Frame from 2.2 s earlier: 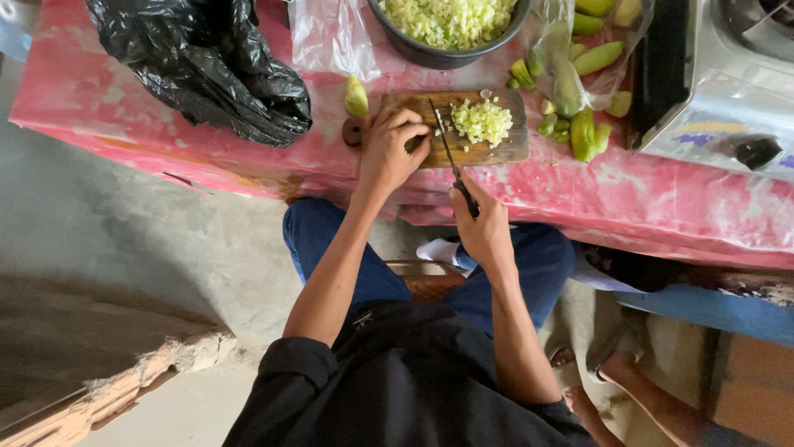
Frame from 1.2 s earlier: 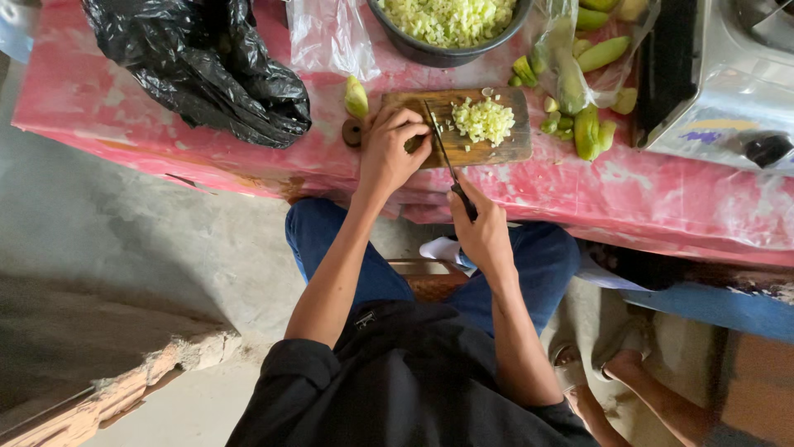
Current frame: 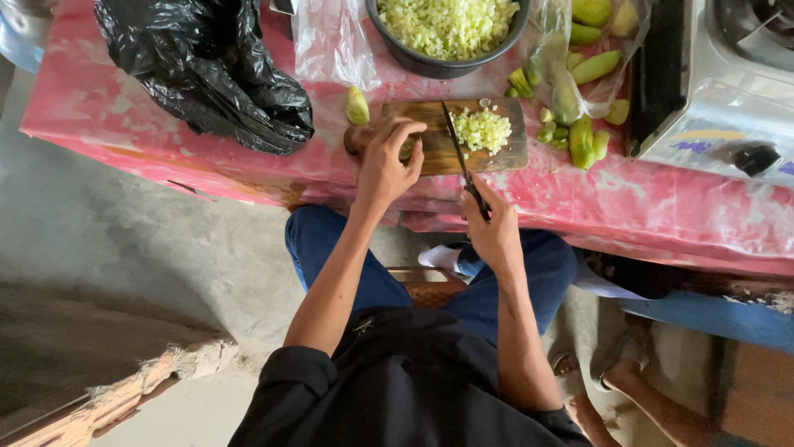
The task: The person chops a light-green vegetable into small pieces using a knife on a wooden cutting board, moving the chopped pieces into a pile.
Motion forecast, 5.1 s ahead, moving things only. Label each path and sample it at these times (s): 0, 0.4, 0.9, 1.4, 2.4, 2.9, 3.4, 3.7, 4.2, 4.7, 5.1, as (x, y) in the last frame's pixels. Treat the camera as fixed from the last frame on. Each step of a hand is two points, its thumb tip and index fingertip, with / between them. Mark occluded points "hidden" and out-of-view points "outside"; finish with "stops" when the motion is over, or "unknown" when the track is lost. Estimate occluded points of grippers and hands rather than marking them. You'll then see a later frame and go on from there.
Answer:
black-handled knife: (465, 168) (462, 166) (462, 170) (463, 171) (471, 179) (471, 178) (465, 179) (466, 178) (465, 176) (450, 180) (442, 180)
small light-green vegetable piece: (407, 148) (405, 147) (411, 152) (424, 144) hidden hidden hidden (441, 142) (443, 150) (416, 145) (415, 141)
left hand: (418, 142)/(421, 126) (413, 147)/(407, 122) (419, 163)/(426, 131) (427, 157)/(432, 115) (437, 154)/(455, 111) (434, 154)/(452, 115) (436, 169)/(458, 147) (436, 172)/(471, 135) (435, 166)/(463, 124) (414, 152)/(411, 136) (416, 150)/(414, 132)
right hand: (465, 197)/(468, 174) (462, 197)/(466, 174) (462, 199)/(471, 174) (462, 203)/(473, 173) (467, 204)/(479, 175) (468, 204)/(481, 175) (462, 205)/(474, 178) (462, 202)/(473, 176) (461, 202)/(472, 176) (450, 209)/(454, 187) (443, 208)/(449, 188)

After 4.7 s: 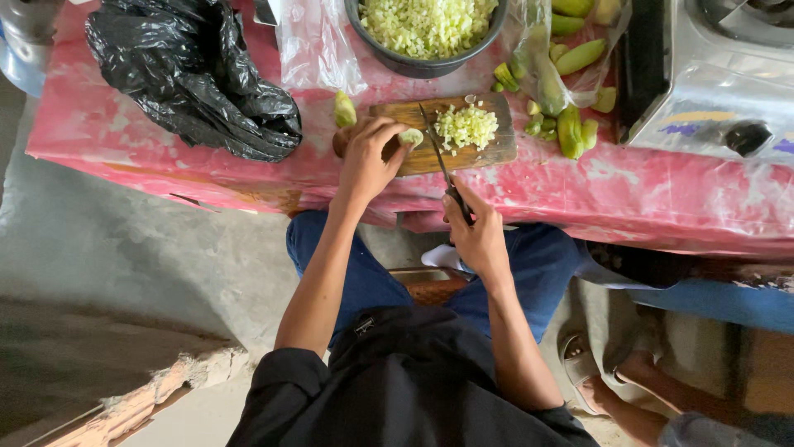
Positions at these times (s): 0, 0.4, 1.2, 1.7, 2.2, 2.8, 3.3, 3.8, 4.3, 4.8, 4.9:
right hand: (446, 200)/(450, 178) (439, 200)/(445, 179) (441, 198)/(449, 178) (442, 199)/(449, 178) (439, 193)/(447, 174) (438, 195)/(444, 172) (441, 196)/(445, 174) (437, 197)/(443, 175) (433, 191)/(438, 167) (437, 195)/(444, 172) (436, 196)/(441, 174)

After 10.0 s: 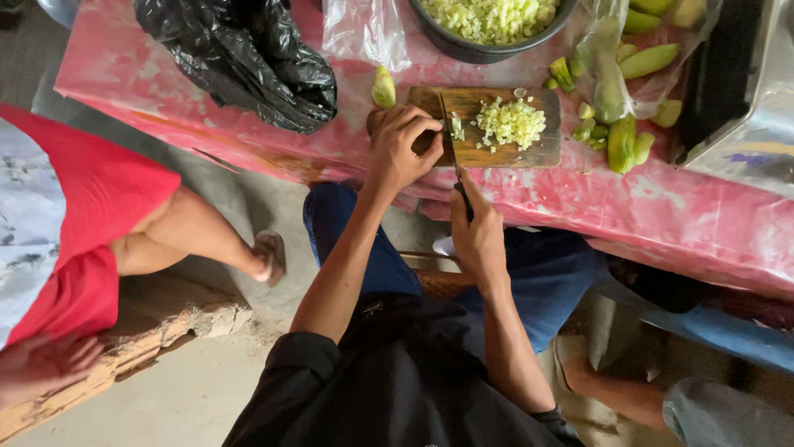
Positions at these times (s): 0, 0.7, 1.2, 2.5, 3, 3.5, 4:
left hand: (440, 135)/(436, 129) (435, 131)/(431, 120) (435, 126)/(430, 118) (433, 123)/(430, 118) (429, 124)/(423, 119) (428, 127)/(424, 122) (433, 126)/(428, 124)

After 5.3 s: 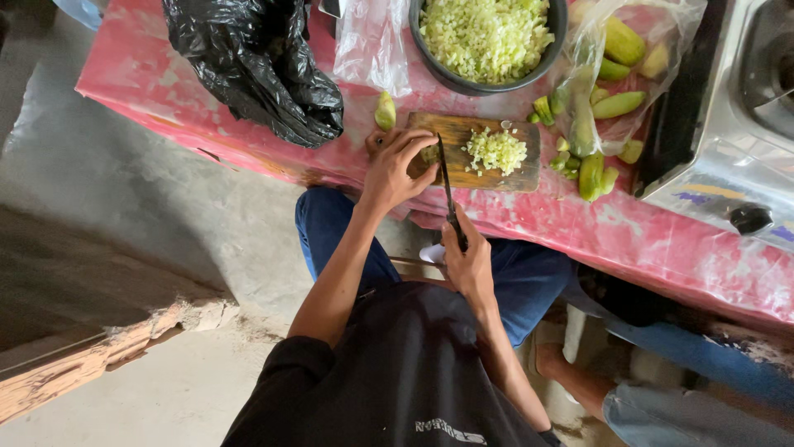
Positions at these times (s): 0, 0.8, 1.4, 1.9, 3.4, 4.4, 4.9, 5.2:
black-handled knife: (449, 195) (469, 200) (461, 203) (464, 198) (464, 203) (471, 197) (458, 203) (468, 202)
right hand: (446, 227)/(456, 203) (464, 231)/(472, 208) (460, 235)/(469, 213) (462, 227)/(473, 206) (464, 233)/(474, 213) (467, 229)/(479, 207) (458, 238)/(463, 215) (466, 235)/(472, 215)

